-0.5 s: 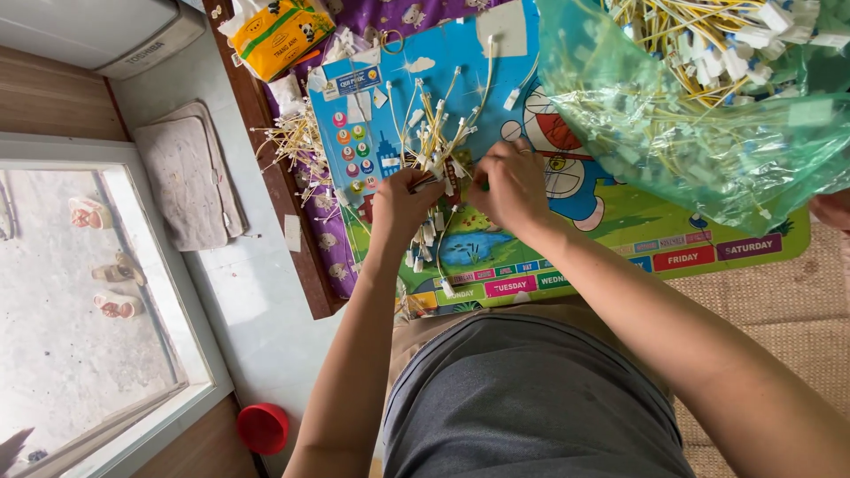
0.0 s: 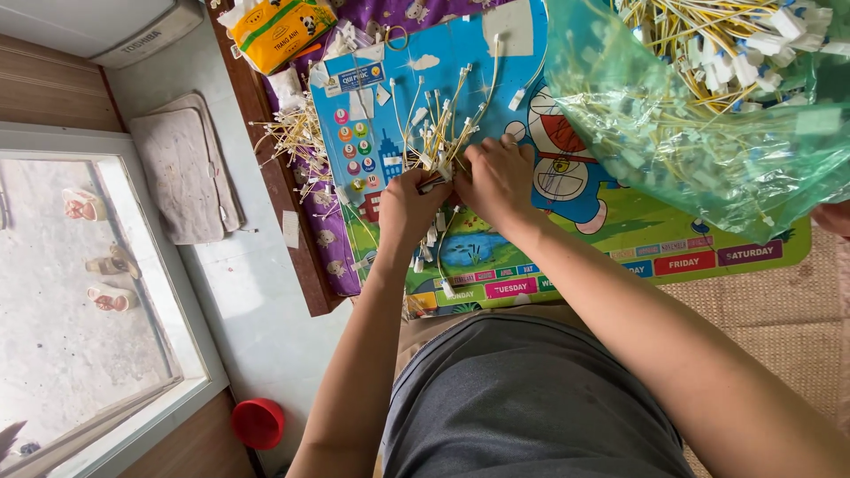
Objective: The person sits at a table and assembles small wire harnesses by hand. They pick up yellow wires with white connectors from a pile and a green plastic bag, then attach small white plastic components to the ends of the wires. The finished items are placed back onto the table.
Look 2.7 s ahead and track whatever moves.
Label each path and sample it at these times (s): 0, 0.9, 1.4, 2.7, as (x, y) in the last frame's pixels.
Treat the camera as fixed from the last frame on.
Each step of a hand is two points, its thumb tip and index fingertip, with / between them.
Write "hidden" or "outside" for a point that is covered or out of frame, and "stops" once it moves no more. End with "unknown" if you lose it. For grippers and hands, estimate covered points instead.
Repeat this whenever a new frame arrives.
bundle of yellow wires with white connectors: (440, 159) (429, 163) (419, 167) (436, 177)
left hand: (449, 186)/(439, 187) (455, 192)/(433, 182) (424, 188)/(411, 196) (452, 218)/(443, 197)
right hand: (454, 176)/(471, 166) (427, 159)/(467, 172) (457, 191)/(439, 178) (576, 168)/(563, 147)

